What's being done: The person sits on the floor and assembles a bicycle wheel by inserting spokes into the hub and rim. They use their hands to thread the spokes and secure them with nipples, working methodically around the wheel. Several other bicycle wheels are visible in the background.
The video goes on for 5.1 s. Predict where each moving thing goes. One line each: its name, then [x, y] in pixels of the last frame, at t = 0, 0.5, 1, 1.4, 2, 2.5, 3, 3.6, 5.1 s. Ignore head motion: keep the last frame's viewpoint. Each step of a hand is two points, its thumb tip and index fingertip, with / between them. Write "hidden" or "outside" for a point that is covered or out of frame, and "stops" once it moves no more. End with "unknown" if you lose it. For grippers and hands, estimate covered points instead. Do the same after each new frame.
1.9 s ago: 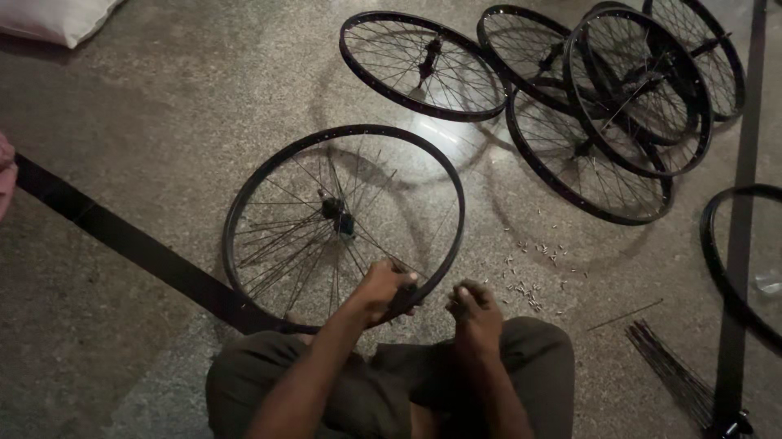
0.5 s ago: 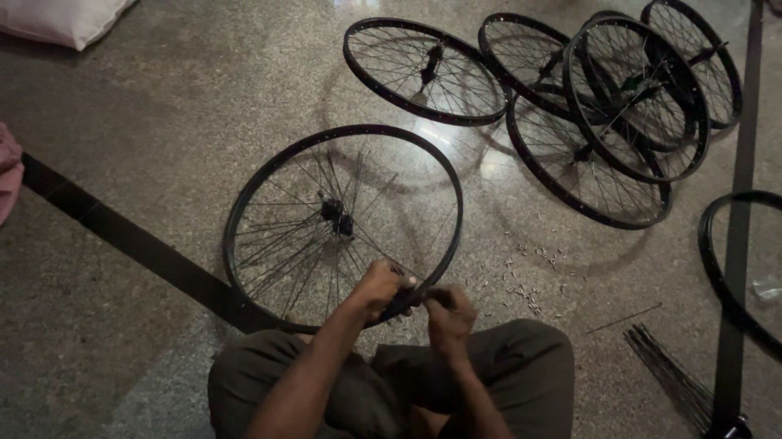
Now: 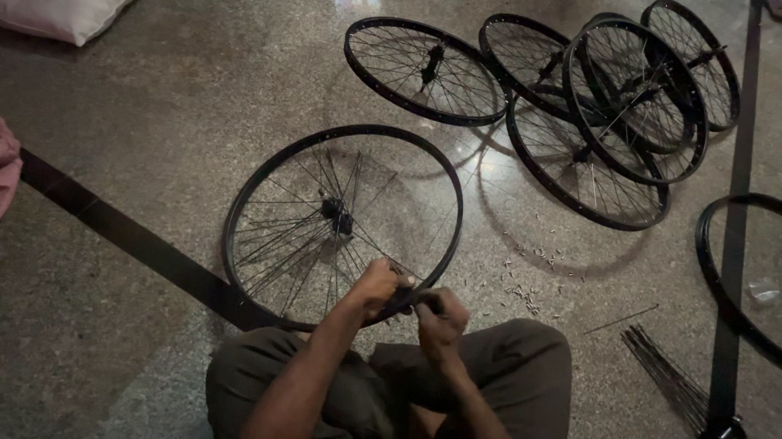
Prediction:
partly laced black bicycle wheel: [342, 227] [344, 228] [339, 231] [342, 232] [343, 234] [370, 241] [375, 256] stops
left hand: [415, 279]/[411, 286] [416, 280]/[412, 286] [399, 266]/[394, 269] [409, 284]/[407, 284] [416, 295]/[408, 302] [415, 311]/[414, 312] [414, 333]/[420, 324] [438, 332]/[436, 332] [410, 346]/[396, 342]
right hand: [422, 301]/[422, 298] [424, 302]/[423, 298] [418, 300]/[426, 296] [421, 300]/[426, 292] [418, 309]/[421, 304] [424, 318]/[429, 313] [432, 339]/[438, 332] [445, 344]/[451, 339] [490, 320]/[483, 307]

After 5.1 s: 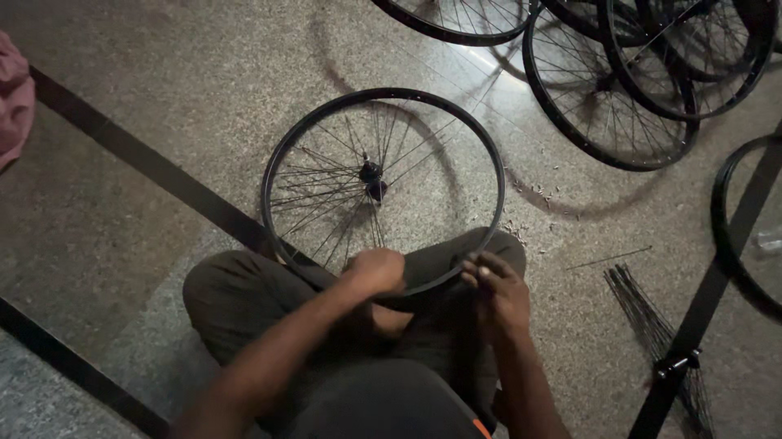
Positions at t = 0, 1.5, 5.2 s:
partly laced black bicycle wheel: [382, 193] [394, 201] [393, 209]
left hand: [404, 283]/[392, 277] [432, 292]/[433, 276] [315, 128]/[309, 120]
right hand: [485, 269]/[482, 255] [413, 260]/[415, 259] unknown

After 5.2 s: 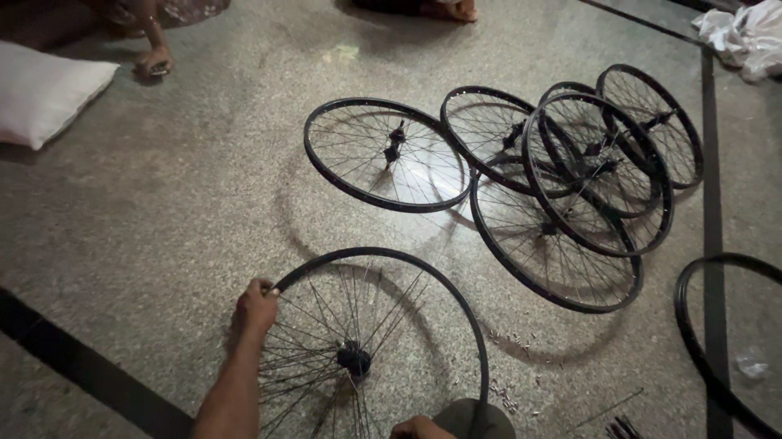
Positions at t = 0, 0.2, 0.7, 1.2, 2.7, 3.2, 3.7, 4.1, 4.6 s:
partly laced black bicycle wheel: [363, 363] [369, 354] [377, 362] [381, 367] [370, 352] [366, 348] [363, 357] stops
left hand: [276, 292]/[269, 285] [274, 300]/[269, 291] [263, 328]/[259, 311] [260, 334]/[247, 324] outside [414, 426]/[410, 429] [425, 431]/[418, 434] [425, 423]/[419, 426] [415, 418]/[420, 421]

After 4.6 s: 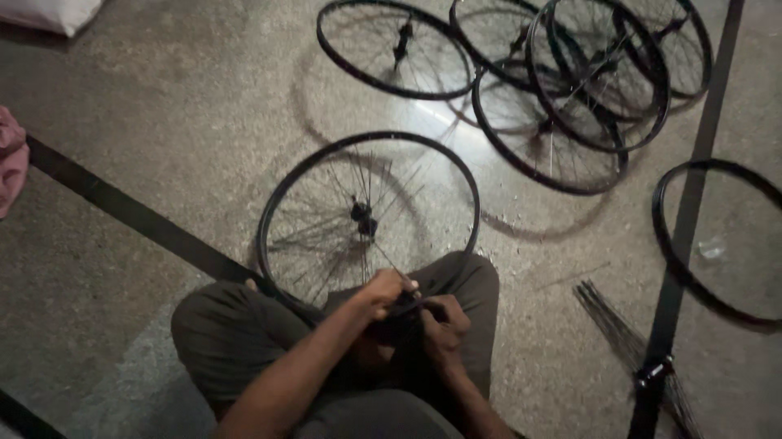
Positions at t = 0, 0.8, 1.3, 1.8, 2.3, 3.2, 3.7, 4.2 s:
partly laced black bicycle wheel: [368, 228] [365, 218] [367, 231] [366, 231] [368, 232] [361, 226] [355, 213] [341, 211]
left hand: [411, 287]/[416, 290] [414, 280]/[413, 290] [417, 293]/[403, 288] [421, 304]/[419, 307] [425, 302]/[421, 307] [415, 297]/[409, 300] [388, 284]/[381, 289] [377, 293]/[368, 291]
right hand: [427, 309]/[428, 304] [420, 302]/[431, 300] [425, 309]/[432, 307] [426, 314]/[434, 314] [427, 315]/[435, 314] [419, 312]/[425, 305] [390, 299]/[397, 296] [381, 311]/[385, 313]

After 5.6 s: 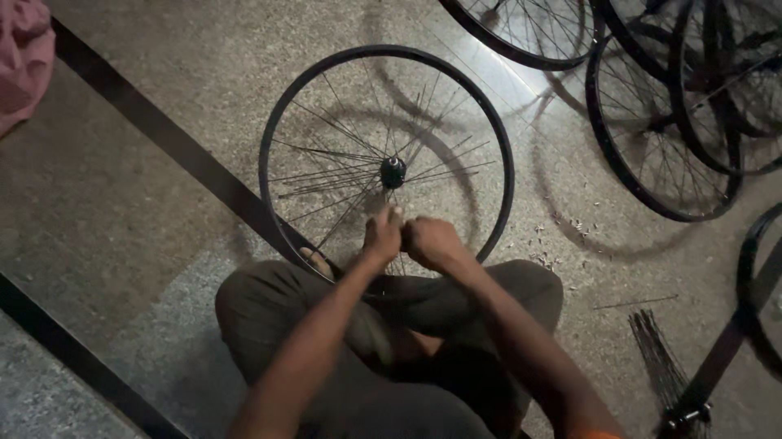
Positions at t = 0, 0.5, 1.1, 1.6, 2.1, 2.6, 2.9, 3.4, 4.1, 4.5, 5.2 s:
partly laced black bicycle wheel: [386, 172] [382, 168] [382, 174] [382, 173] [385, 173] [385, 169] [381, 168] [378, 165] [373, 164] [367, 161] [411, 198]
left hand: [401, 214]/[401, 212] [409, 223]/[400, 219] [410, 226]/[401, 222] [409, 227]/[401, 224] [411, 227]/[402, 224] [406, 228]/[401, 223] [407, 232]/[400, 223] [409, 232]/[397, 226] [411, 225]/[408, 224] [405, 262]/[399, 256] [437, 284]/[433, 279]
right hand: [406, 235]/[412, 232] [413, 166]/[408, 156] [415, 158]/[405, 151] [409, 165]/[398, 146] [421, 149]/[418, 147] [430, 168]/[425, 171] [430, 186]/[415, 190] [426, 196]/[430, 190] [407, 253]/[407, 247] [466, 264]/[457, 253] [499, 281]/[492, 267]

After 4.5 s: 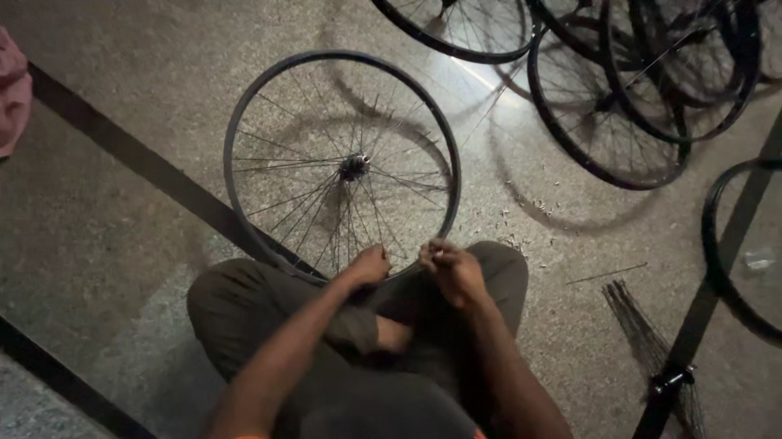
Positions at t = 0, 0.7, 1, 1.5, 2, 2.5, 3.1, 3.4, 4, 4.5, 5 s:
partly laced black bicycle wheel: [343, 168] [381, 194] [387, 195] [390, 194] [385, 180] [385, 187] [389, 188] [389, 188] [388, 191] [384, 195] [385, 197]
left hand: [388, 260]/[383, 256] [416, 274]/[413, 271] [416, 286]/[418, 276] [408, 272]/[404, 257] [362, 112]/[355, 113] [382, 206]/[383, 218] [371, 110]/[365, 109] [428, 79]/[422, 76] [422, 84]/[418, 80] [382, 80]/[379, 79] [381, 95]/[375, 85]
right hand: [439, 251]/[431, 243] [466, 261]/[461, 250] [436, 222]/[431, 220] [391, 207]/[391, 211] [388, 199]/[389, 207] [392, 207]/[391, 218] [386, 218]/[394, 226] [387, 217]/[403, 224] stops

